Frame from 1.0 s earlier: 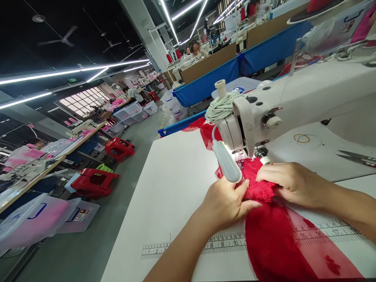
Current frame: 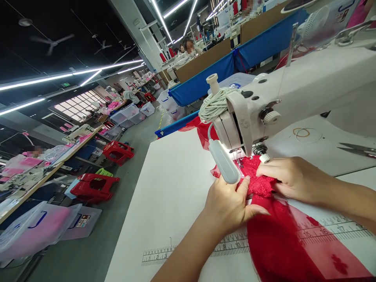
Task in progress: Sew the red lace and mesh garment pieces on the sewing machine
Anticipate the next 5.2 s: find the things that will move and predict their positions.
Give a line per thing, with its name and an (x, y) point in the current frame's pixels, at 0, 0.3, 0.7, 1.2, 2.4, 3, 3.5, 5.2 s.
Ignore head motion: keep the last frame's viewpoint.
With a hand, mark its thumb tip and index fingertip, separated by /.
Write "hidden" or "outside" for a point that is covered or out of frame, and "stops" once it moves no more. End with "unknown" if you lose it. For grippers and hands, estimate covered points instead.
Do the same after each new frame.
red lace and mesh piece: (254, 177) (254, 176) (253, 176) (255, 178) (252, 175) (250, 173) (249, 168) (248, 171)
left hand: (273, 215)/(247, 178) (268, 208)/(245, 174) (270, 210)/(245, 175) (272, 209)/(246, 182) (276, 216)/(248, 178) (265, 204)/(245, 174) (231, 178)/(243, 178) (247, 183)/(246, 190)
right hand: (271, 178)/(275, 186) (272, 176)/(270, 183) (271, 176)/(267, 182) (259, 179)/(265, 184) (263, 173)/(270, 182) (265, 178)/(265, 179) (254, 175)/(257, 182) unknown

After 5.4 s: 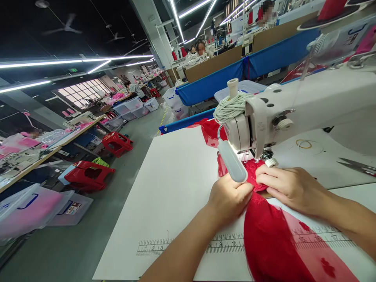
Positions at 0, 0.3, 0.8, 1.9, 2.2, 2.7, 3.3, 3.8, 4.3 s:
red lace and mesh piece: (251, 173) (253, 171) (252, 170) (247, 167) (248, 168) (247, 167) (220, 163) stops
red lace and mesh piece: (281, 241) (279, 240) (279, 240) (281, 238) (282, 236) (281, 234) (278, 228) stops
left hand: (246, 186)/(247, 194) (260, 201)/(253, 198) (282, 229)/(256, 190) (275, 217)/(249, 178) (276, 219)/(250, 180) (270, 210)/(246, 176) (284, 224)/(253, 176) (275, 212)/(250, 173) (274, 210)/(250, 179)

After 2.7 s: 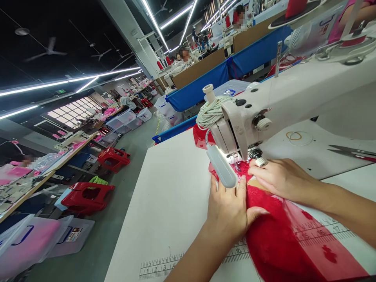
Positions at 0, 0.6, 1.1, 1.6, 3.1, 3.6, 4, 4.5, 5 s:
red lace and mesh piece: (240, 169) (212, 170) (211, 169) (211, 169) hidden (201, 156) (203, 165) stops
red lace and mesh piece: (285, 235) (281, 229) (281, 229) (281, 229) (254, 198) (278, 221) (284, 236) (291, 230) (294, 230)
left hand: (270, 211)/(243, 177) (284, 226)/(249, 177) (274, 214)/(245, 174) (274, 211)/(247, 181) unknown
right hand: (262, 172)/(261, 181) (259, 176)/(249, 184) (260, 173)/(258, 185) (259, 172)/(256, 184) (256, 163)/(241, 166) (255, 159)/(247, 165) (263, 169)/(255, 177) (301, 227)/(304, 231) (310, 239)/(308, 241)

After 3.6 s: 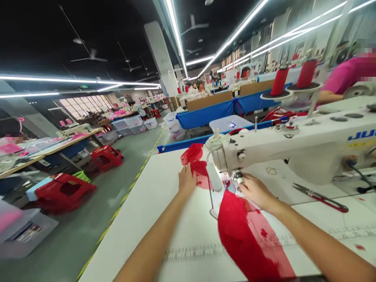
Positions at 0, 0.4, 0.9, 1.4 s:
red lace and mesh piece: (250, 235) (252, 243) (255, 235) (257, 236)
left hand: (192, 174)/(192, 163) (225, 237)/(219, 234) (238, 229)/(243, 225) (256, 237)/(250, 234)
right hand: (241, 183)/(234, 187) (244, 191)/(238, 197) (261, 234)/(265, 243) (264, 242)/(267, 250)

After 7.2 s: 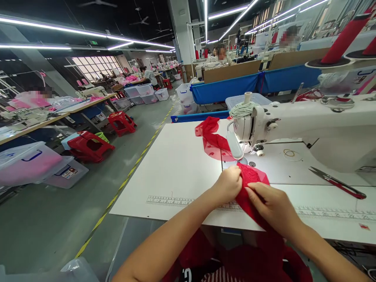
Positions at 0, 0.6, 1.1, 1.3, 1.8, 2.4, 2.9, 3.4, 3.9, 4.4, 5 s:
red lace and mesh piece: (254, 192) (259, 202) (254, 201) (254, 200) (257, 196) (256, 196) (256, 198) (256, 198) (256, 197) (258, 195) (257, 192)
left hand: (237, 175)/(237, 180) (236, 180)/(244, 183) (232, 167)/(226, 171) (235, 169)/(239, 176) (230, 169)/(236, 171) (229, 168)/(234, 173) (226, 169)/(233, 173) (227, 168)/(232, 173) (230, 167)/(235, 172) (247, 184)/(243, 169) (254, 194)/(243, 169)
right hand: (248, 190)/(249, 200) (258, 173)/(247, 174) (253, 175)/(240, 176) (253, 173)/(238, 171) (254, 172)/(242, 173) (254, 168)/(244, 172) (255, 169)/(243, 170) (252, 171)/(243, 172) (249, 170)/(243, 173) (259, 176)/(244, 172) (259, 175)/(246, 173)

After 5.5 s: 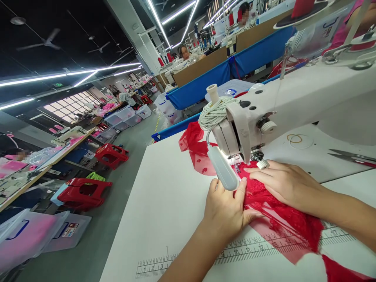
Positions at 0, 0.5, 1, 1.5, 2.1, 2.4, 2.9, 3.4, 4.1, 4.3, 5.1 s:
red lace and mesh piece: (200, 157) (200, 157) (200, 157) (200, 157) (200, 157) (200, 157) (205, 147) (202, 144) stops
red lace and mesh piece: (278, 213) (277, 212) (275, 213) (274, 210) (271, 205) (262, 206) (247, 192) (263, 198) (254, 191) (254, 190) (255, 195)
left hand: (268, 215)/(245, 178) (261, 206)/(247, 205) (278, 224)/(250, 185) (277, 225)/(248, 183) (266, 211)/(243, 177) (243, 191)/(237, 184) (199, 146)/(194, 139) (261, 221)/(259, 226) (260, 214)/(253, 218) (267, 221)/(255, 224) (255, 213)/(261, 202)
right hand: (267, 179)/(253, 182) (267, 185)/(251, 189) (264, 186)/(252, 188) (264, 182)/(251, 186) (254, 181)/(246, 183) (261, 178)/(242, 179) (257, 180)/(235, 180) (259, 178)/(241, 176) (294, 201)/(259, 190) (283, 192)/(268, 196) (265, 188)/(269, 196)

